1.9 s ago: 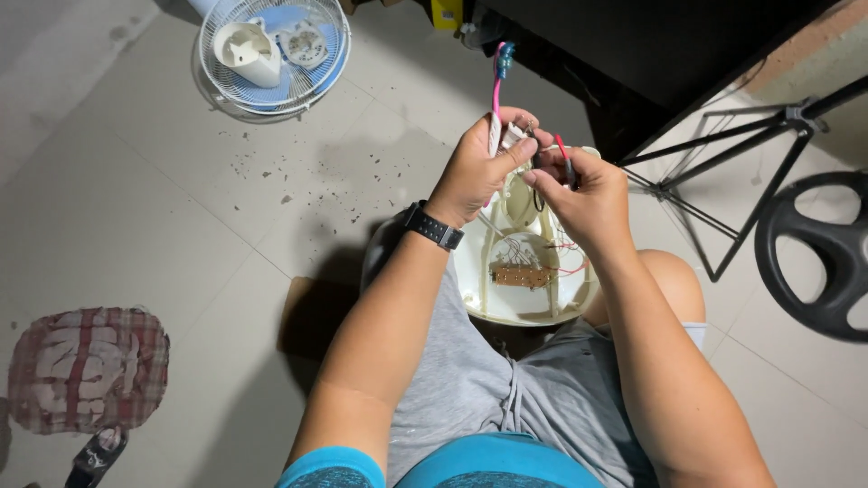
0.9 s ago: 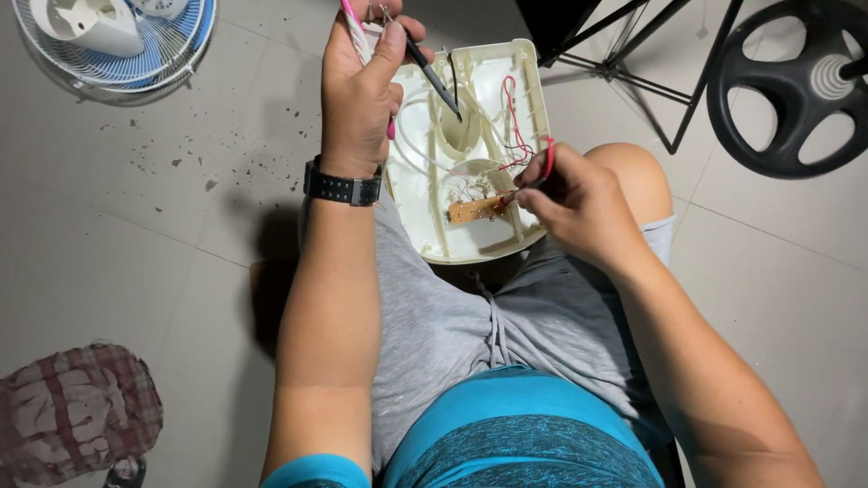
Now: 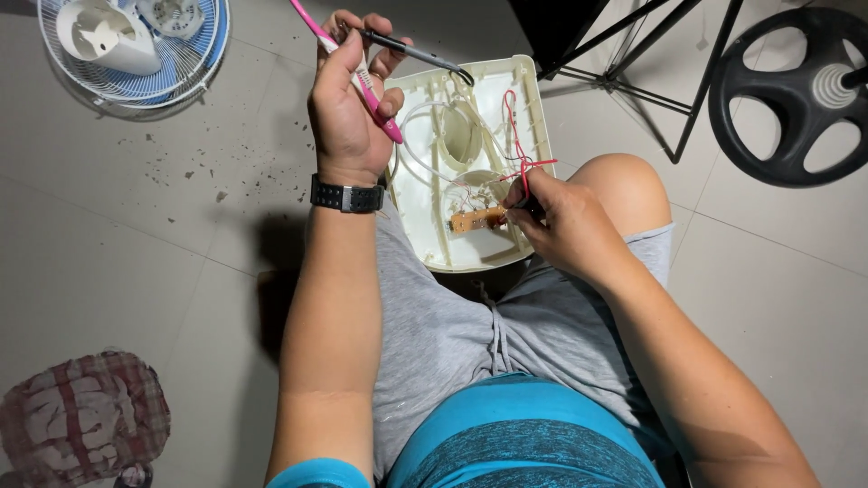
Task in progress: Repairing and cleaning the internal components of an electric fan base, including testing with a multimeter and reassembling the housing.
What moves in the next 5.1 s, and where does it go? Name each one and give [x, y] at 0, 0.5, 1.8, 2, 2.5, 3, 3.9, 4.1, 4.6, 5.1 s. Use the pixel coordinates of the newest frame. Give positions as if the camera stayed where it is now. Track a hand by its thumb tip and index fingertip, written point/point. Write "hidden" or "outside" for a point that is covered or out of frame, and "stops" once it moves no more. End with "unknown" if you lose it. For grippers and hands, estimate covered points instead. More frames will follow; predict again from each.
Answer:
pink and white toothbrush: [342, 57] [362, 60] [356, 62] [359, 60] [359, 59] [352, 60] [369, 61] [368, 61] [366, 60] [363, 73]
red multimeter probe: [518, 203] [518, 203] [521, 200] [521, 201] [526, 200] [520, 202] [523, 200] [520, 202] [518, 201] [497, 154]
black multimeter probe: [418, 54] [420, 120] [419, 118] [422, 106] [437, 64] [430, 53] [406, 129] [407, 131] [407, 129] [430, 108]
left hand: [353, 44]/[351, 22] [391, 74]/[413, 52] [382, 72]/[401, 50] [384, 70]/[399, 47] [368, 43]/[376, 30] [361, 43]/[365, 28] [389, 76]/[404, 73] [390, 76]/[404, 73] [386, 72]/[406, 73] [380, 68]/[409, 39]
right hand: [516, 220]/[517, 206] [516, 221]/[516, 208] [517, 215]/[517, 204] [517, 215]/[519, 205] [516, 215]/[522, 206] [517, 218]/[516, 207] [516, 217]/[519, 206] [515, 219]/[518, 208] [515, 218]/[515, 208] [509, 173]/[495, 153]

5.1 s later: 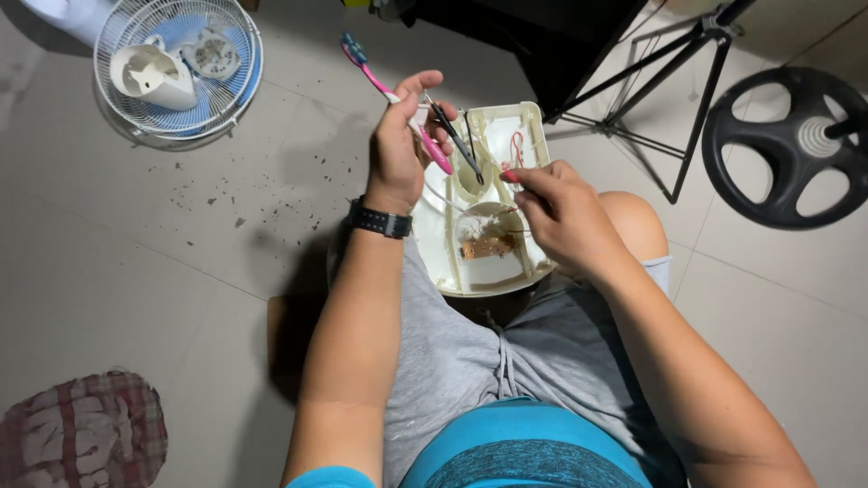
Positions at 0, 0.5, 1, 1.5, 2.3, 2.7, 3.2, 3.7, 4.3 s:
pink and white toothbrush: [395, 102] [372, 103] [405, 97] [362, 89] [394, 90] [390, 88] [383, 90] [394, 105] [405, 114]
red multimeter probe: [513, 180] [468, 205] [491, 133] [500, 86] [526, 57] [595, 55] [547, 132] [573, 161] [603, 194]
black multimeter probe: [456, 136] [432, 127] [463, 128] [476, 88] [485, 59] outside [580, 114] [608, 145] [608, 145]
white power plug with cord: hidden hidden [431, 117] [423, 83] [428, 91] [427, 93] [421, 93] [426, 113] [432, 125]
left hand: [411, 98]/[438, 75] [385, 99]/[399, 72] [419, 93]/[438, 71] [395, 84]/[409, 80] [411, 108]/[419, 97] [413, 112]/[421, 99] [410, 110]/[411, 98] [419, 123]/[416, 115] [431, 134]/[413, 107]
right hand: [524, 199]/[510, 179] [459, 231]/[460, 201] [474, 153]/[475, 143] [513, 96]/[505, 84] [526, 55]/[525, 54] outside [584, 117]/[584, 116] [550, 143]/[547, 139] [516, 168]/[516, 165]

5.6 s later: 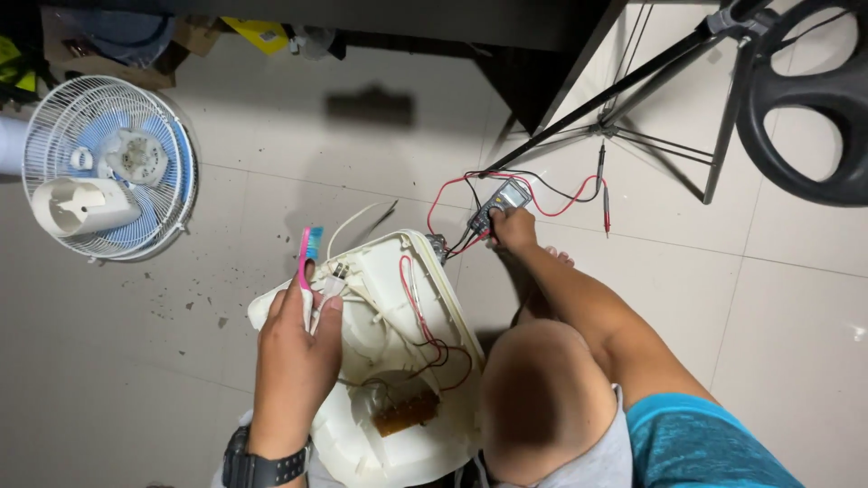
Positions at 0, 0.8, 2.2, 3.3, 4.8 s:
pink and white toothbrush: [305, 287] [283, 263] [269, 277] outside hidden
white power plug with cord: [332, 285] [314, 270] [293, 283] [307, 302] [292, 293]
left hand: [334, 308]/[311, 268] [318, 288]/[314, 271] [289, 309]/[289, 285] [319, 320]/[315, 272] [302, 313]/[293, 288]
right hand: [495, 210]/[497, 229] [498, 193]/[494, 184] [482, 197]/[475, 185] outside [397, 264]/[388, 258]

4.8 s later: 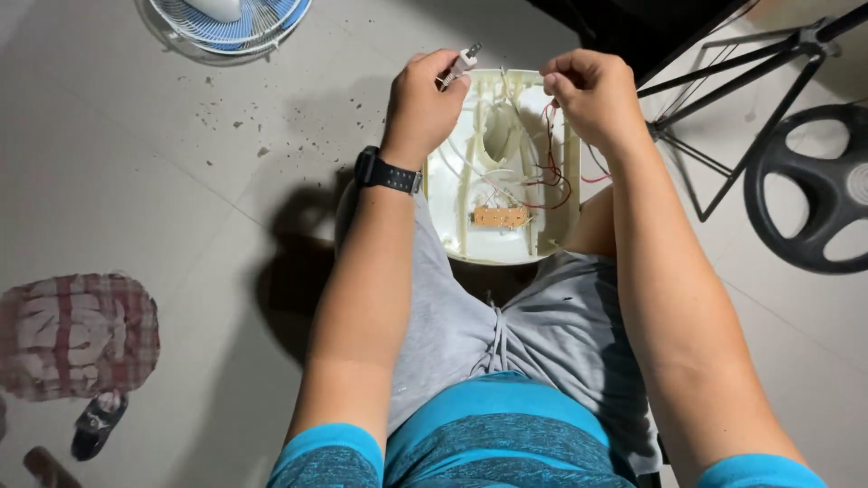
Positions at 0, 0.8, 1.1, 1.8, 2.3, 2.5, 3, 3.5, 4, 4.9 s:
white power plug with cord: [464, 61] [411, 81] [414, 87] [415, 92] [398, 102] [396, 103] [349, 102] [313, 174] hidden hidden
cream plastic fan base housing: [502, 168] [497, 172] [501, 173] [503, 172] [498, 176] [504, 182] [528, 191] [525, 158] [529, 156] [502, 178]
left hand: [461, 82]/[464, 59] [413, 94]/[410, 97] [409, 103]/[411, 108] [418, 108]/[408, 120] [386, 124]/[391, 129] [394, 123]/[397, 132] [333, 121]/[341, 115] [290, 198]/[306, 181] [336, 194]/[336, 196] [506, 118]/[507, 105]
right hand: [551, 81]/[545, 74] [516, 111]/[509, 95] [517, 107]/[508, 98] [519, 112]/[502, 98] [531, 107]/[516, 95] [517, 117]/[507, 107] [538, 130]/[544, 117] [543, 88]/[547, 77] [547, 95]/[554, 82] [553, 104]/[540, 97]

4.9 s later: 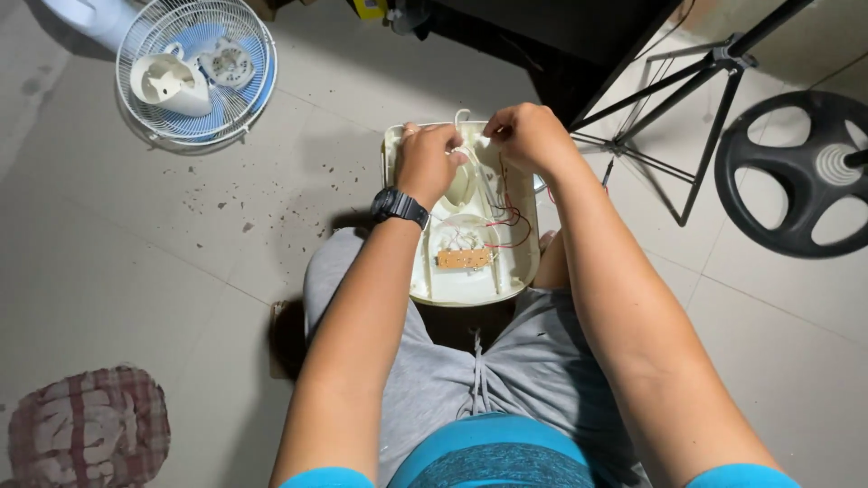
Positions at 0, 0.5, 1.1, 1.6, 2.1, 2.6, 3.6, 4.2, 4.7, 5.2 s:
left hand: [462, 159]/[459, 148] [444, 154]/[437, 150] [440, 159]/[441, 159] [437, 161]/[439, 162] [436, 164]/[439, 157] [429, 157]/[432, 150] stops
right hand: [499, 140]/[487, 136] [511, 136]/[504, 129] [477, 206]/[457, 212] [585, 57]/[586, 83] [509, 173]/[488, 168] [476, 224]/[469, 223] [501, 191]/[495, 185] [498, 209]/[487, 206] [493, 213]/[482, 216] [519, 156]/[508, 151]

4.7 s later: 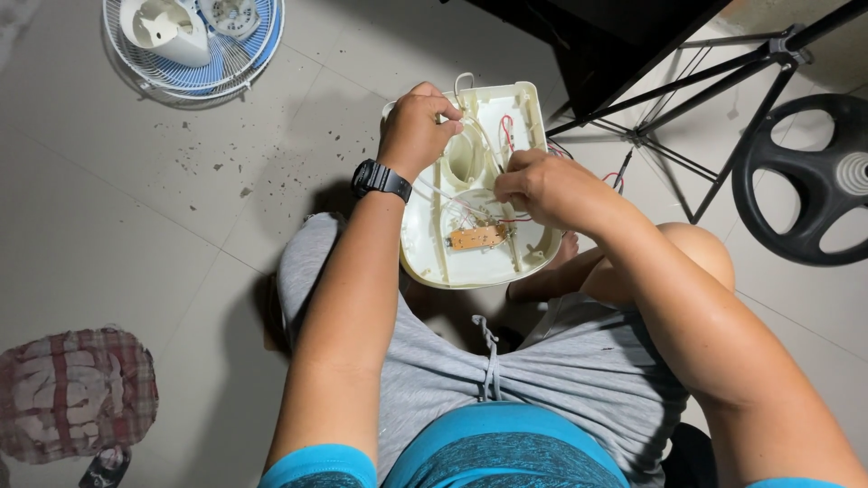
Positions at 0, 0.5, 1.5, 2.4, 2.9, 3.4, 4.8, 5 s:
right hand: [516, 196]/[504, 198] [551, 138]/[540, 131] [522, 147]/[524, 147] [516, 150]/[520, 149] [573, 123]/[560, 118] [545, 133]/[533, 120] [470, 121]/[471, 120] [469, 128]/[476, 124]

